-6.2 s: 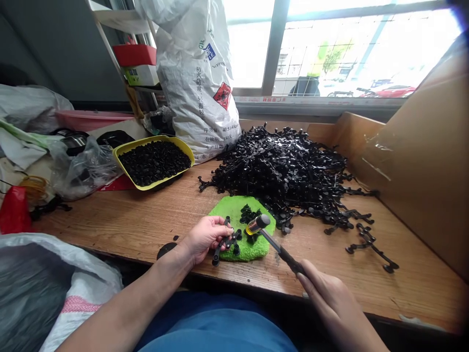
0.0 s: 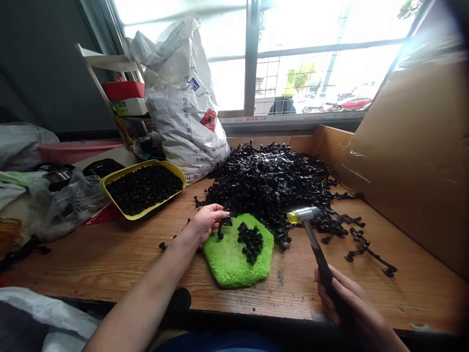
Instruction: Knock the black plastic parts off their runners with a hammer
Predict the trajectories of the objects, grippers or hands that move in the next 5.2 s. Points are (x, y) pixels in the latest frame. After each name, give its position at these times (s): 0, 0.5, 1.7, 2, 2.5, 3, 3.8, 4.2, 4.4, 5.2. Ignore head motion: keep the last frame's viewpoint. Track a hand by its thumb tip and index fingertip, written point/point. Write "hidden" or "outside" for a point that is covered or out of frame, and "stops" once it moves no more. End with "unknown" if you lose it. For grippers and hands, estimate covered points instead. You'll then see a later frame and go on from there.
hammer with yellow tip and black handle: (318, 254) (320, 255) (277, 241) (284, 238) (294, 237) (265, 255) (277, 241) (274, 234) (270, 225) (256, 225)
black plastic runner: (223, 223) (230, 234) (231, 237) (231, 237) (229, 237) (225, 241) (221, 229) stops
left hand: (232, 215)/(225, 211) (236, 226)/(229, 221) (237, 226)/(226, 224) (237, 227)/(226, 225) (236, 226)/(224, 225) (232, 229)/(221, 229) (229, 216)/(224, 217) stops
right hand: (333, 277)/(320, 280) (331, 277)/(320, 281) (292, 262)/(290, 268) (297, 258)/(295, 263) (307, 259)/(305, 264) (282, 268)/(287, 279) (292, 259)/(289, 262) (286, 248)/(288, 256) (283, 241)/(286, 249) (271, 232)/(278, 242)

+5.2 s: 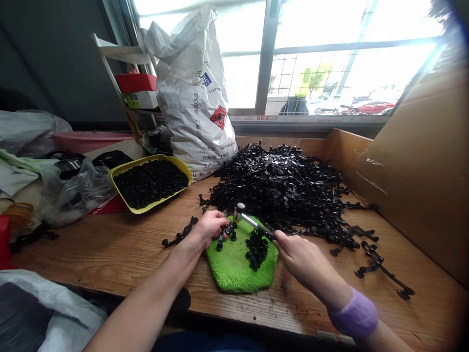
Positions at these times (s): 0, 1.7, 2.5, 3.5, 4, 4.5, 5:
hammer with yellow tip and black handle: (262, 231) (319, 273) (330, 267) (325, 262) stops
small heap of loose black plastic parts: (256, 248) (256, 248) (241, 245) (246, 248) stops
right hand: (278, 239)/(285, 251) (333, 294)/(322, 302) (339, 291)/(327, 293) (335, 288)/(323, 290) (334, 286)/(322, 287) (335, 288)/(323, 289) (337, 287)/(326, 290)

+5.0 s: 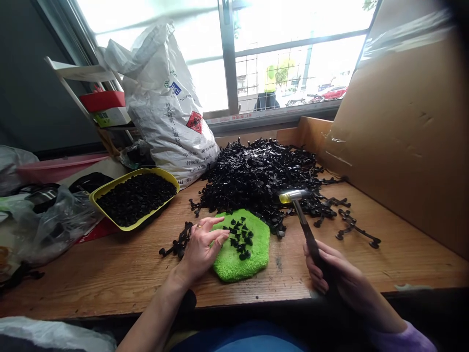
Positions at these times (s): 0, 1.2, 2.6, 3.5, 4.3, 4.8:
hammer with yellow tip and black handle: (307, 232) (305, 231) (306, 233) (248, 249) (261, 244) (274, 241)
black plastic runner: (177, 244) (184, 241) (208, 236) (207, 239) (207, 240) (216, 229)
left hand: (224, 235)/(230, 233) (181, 237)/(196, 229) (210, 235)/(208, 234) (212, 236)/(204, 238) (211, 237)/(206, 237) (218, 221)/(217, 222)
right hand: (318, 250)/(309, 255) (312, 251)/(307, 256) (314, 251)/(307, 255) (268, 258)/(269, 264) (272, 260)/(273, 266) (287, 258)/(282, 261)

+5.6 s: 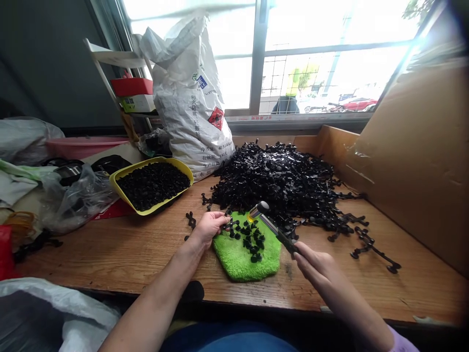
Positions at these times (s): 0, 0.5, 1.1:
hammer with yellow tip and black handle: (282, 238) (284, 222) (274, 230)
right hand: (293, 254)/(291, 262) (289, 240)/(288, 248) (286, 246)/(292, 260)

